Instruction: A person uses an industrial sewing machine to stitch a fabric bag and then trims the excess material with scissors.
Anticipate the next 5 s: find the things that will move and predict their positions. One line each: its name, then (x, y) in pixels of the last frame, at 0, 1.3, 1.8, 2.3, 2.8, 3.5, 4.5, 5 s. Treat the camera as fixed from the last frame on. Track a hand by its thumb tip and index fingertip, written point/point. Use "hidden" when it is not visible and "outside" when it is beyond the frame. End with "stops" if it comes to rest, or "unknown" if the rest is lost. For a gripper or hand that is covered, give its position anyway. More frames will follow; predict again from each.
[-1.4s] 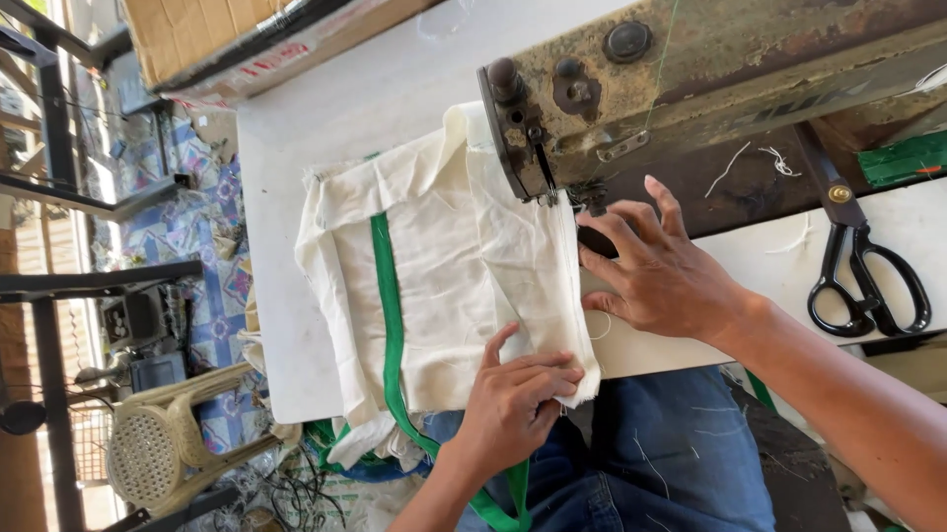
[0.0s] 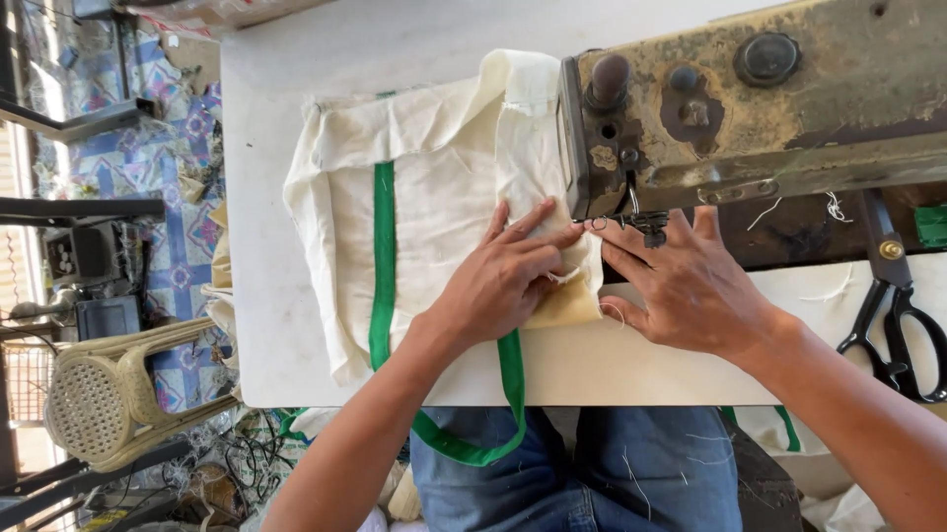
cream fabric bag with green strap: (441, 222) (443, 214) (446, 233) (452, 258) (452, 269) stops
left hand: (551, 278)/(534, 284) (559, 269)/(550, 271) (557, 285)/(548, 288) (573, 372)/(584, 383) (569, 375)/(576, 394) (586, 381)/(583, 387) (579, 367)/(584, 365) (588, 375)/(578, 376)

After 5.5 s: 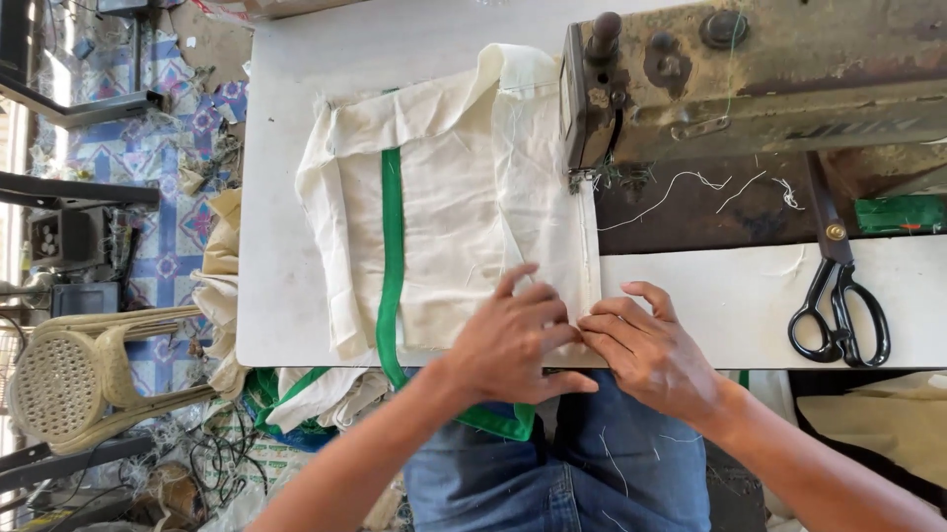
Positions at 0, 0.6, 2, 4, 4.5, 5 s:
cream fabric bag with green strap: (451, 219) (448, 209) (443, 145) (434, 127) (436, 121) (438, 107)
left hand: (588, 360)/(573, 335) (553, 322)/(581, 287) (560, 281)/(569, 242) (559, 219)/(559, 190) (562, 231)/(559, 203) (562, 218)/(555, 195)
right hand: (585, 334)/(587, 339) (583, 338)/(575, 330) (574, 234)/(581, 245) unknown

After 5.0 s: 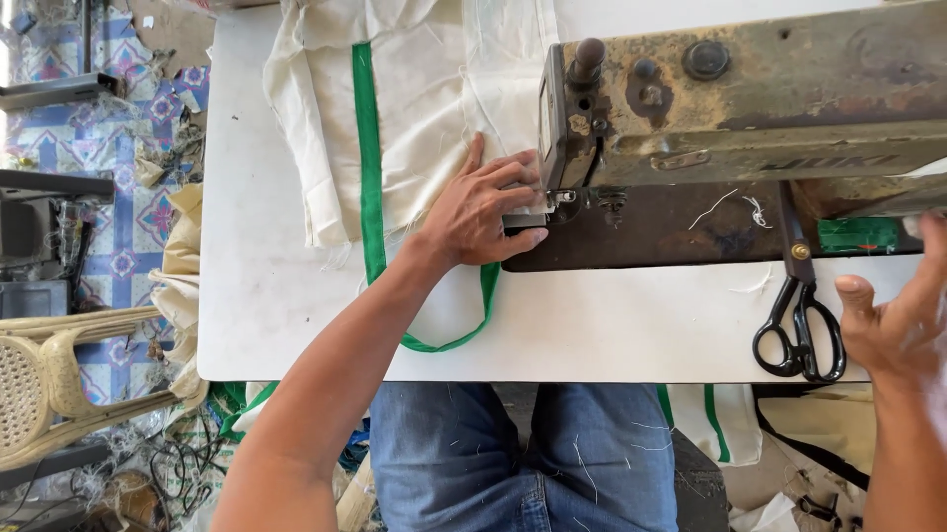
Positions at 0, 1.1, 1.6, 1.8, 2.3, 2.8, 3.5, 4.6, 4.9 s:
cream fabric bag with green strap: (417, 115) (410, 126) (368, 146) (312, 157) (329, 250) (292, 224) (305, 234) (341, 268) (347, 264)
black tailor's scissors: (799, 285) (799, 285) (799, 285) (799, 285) (802, 279) (782, 317) (508, 375) (518, 403) (528, 415)
left hand: (543, 233)/(536, 208) (536, 180)/(536, 140) (516, 174)/(514, 132) (450, 172)/(446, 131) (480, 305)/(467, 244) (440, 258)/(396, 166) (452, 307)/(410, 192) (484, 371)/(439, 247) (488, 380)/(441, 255)

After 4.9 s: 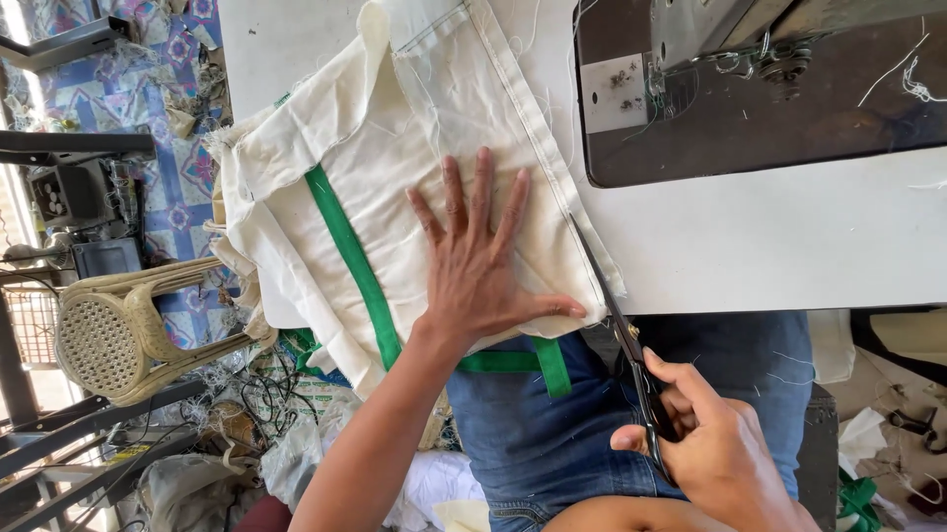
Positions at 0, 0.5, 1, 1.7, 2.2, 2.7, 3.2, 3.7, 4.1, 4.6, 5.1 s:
cream fabric bag with green strap: (414, 192) (430, 215) (434, 218) (440, 235) (445, 245) (449, 256) (448, 263) (452, 278) (453, 290) (457, 312) (455, 319)
black tailor's scissors: (633, 352) (630, 351) (634, 356) (632, 356) (633, 341) (630, 345) (621, 324) (619, 312) (623, 321) (624, 319) (616, 305)
left hand: (587, 315)/(523, 172) (605, 346)/(550, 204) (610, 351)/(553, 209) (619, 382)/(557, 235) (625, 398)/(567, 249) (551, 227)/(556, 187) (559, 207)/(532, 144) (571, 236)/(542, 169) (570, 248)/(549, 184) (580, 270)/(562, 209) (579, 281)/(555, 231)
right hand: (625, 437)/(644, 348) (625, 430)/(643, 349) (619, 438)/(641, 357) (593, 444)/(644, 352) (594, 427)/(640, 341) (607, 428)/(644, 355) (592, 416)/(632, 335) (582, 398)/(628, 319) (592, 413)/(633, 340) (597, 404)/(639, 331) (595, 388)/(636, 319)

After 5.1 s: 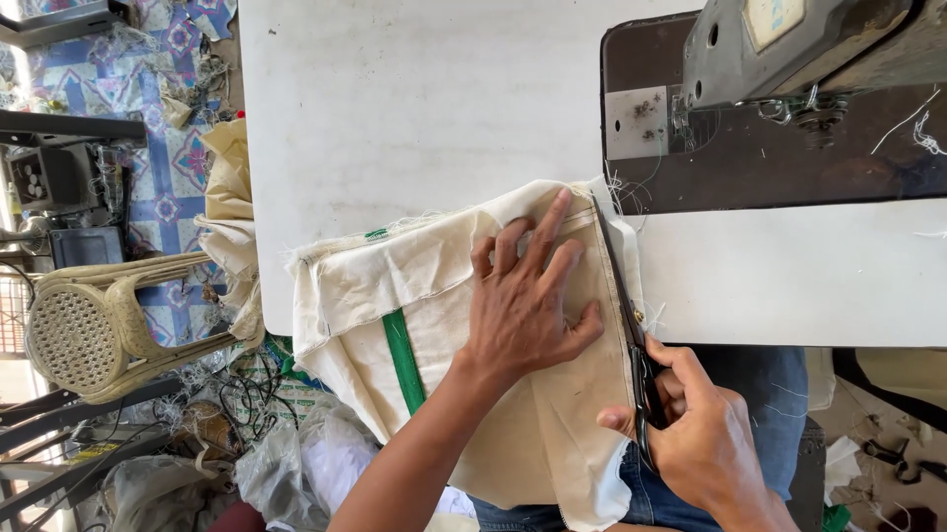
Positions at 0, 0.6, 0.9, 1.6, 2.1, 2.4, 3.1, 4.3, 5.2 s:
cream fabric bag with green strap: (466, 340) (470, 343) (471, 344) (392, 187) (410, 200) (411, 227) (405, 220) (409, 219) (427, 231)
black tailor's scissors: (636, 337) (636, 315) (641, 315) (670, 433) (723, 387) (635, 377) (640, 393) (647, 376) (643, 370)
left hand: (593, 308)/(573, 256) (593, 313)/(566, 263) (594, 311)/(568, 261) (512, 242)/(555, 199) (565, 203)/(568, 216) (572, 289)/(568, 263) (564, 279)/(549, 283) (596, 307)/(550, 292) (611, 343)/(569, 325)
right hand: (602, 415)/(645, 347) (595, 394)/(642, 322) (610, 395)/(649, 330) (689, 461)/(674, 425) (736, 479)/(716, 422) (634, 457)/(635, 380) (648, 468)/(641, 397) (612, 461)/(661, 377) (608, 458)/(654, 380)

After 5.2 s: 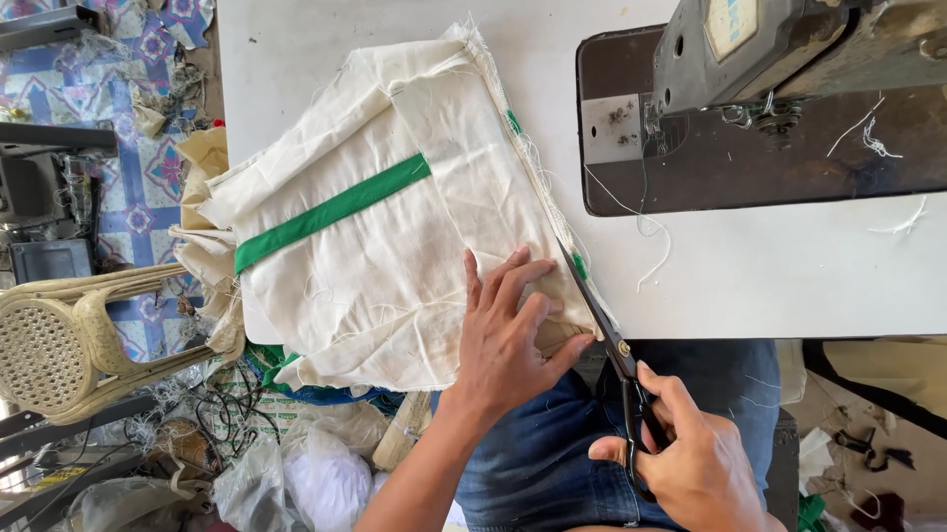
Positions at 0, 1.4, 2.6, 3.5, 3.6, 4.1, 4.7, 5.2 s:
cream fabric bag with green strap: (411, 229) (429, 257) (437, 280) (447, 299) (448, 299) (455, 300) (434, 305) (448, 318)
black tailor's scissors: (624, 362) (618, 366) (618, 383) (612, 356) (615, 360) (615, 345) (604, 313) (618, 354)
left hand: (593, 334)/(553, 318) (616, 395)/(575, 372) (559, 292)/(545, 232) (574, 318)/(557, 256) (575, 318)/(557, 255) (581, 326)/(553, 254) (593, 337)/(560, 255) (583, 341)/(556, 262)
right hand: (593, 449)/(635, 371) (582, 448)/(633, 367) (588, 461)/(627, 391) (571, 433)/(626, 362) (578, 435)/(627, 363) (576, 425)/(627, 346) (623, 346)/(627, 299) (591, 428)/(628, 364)

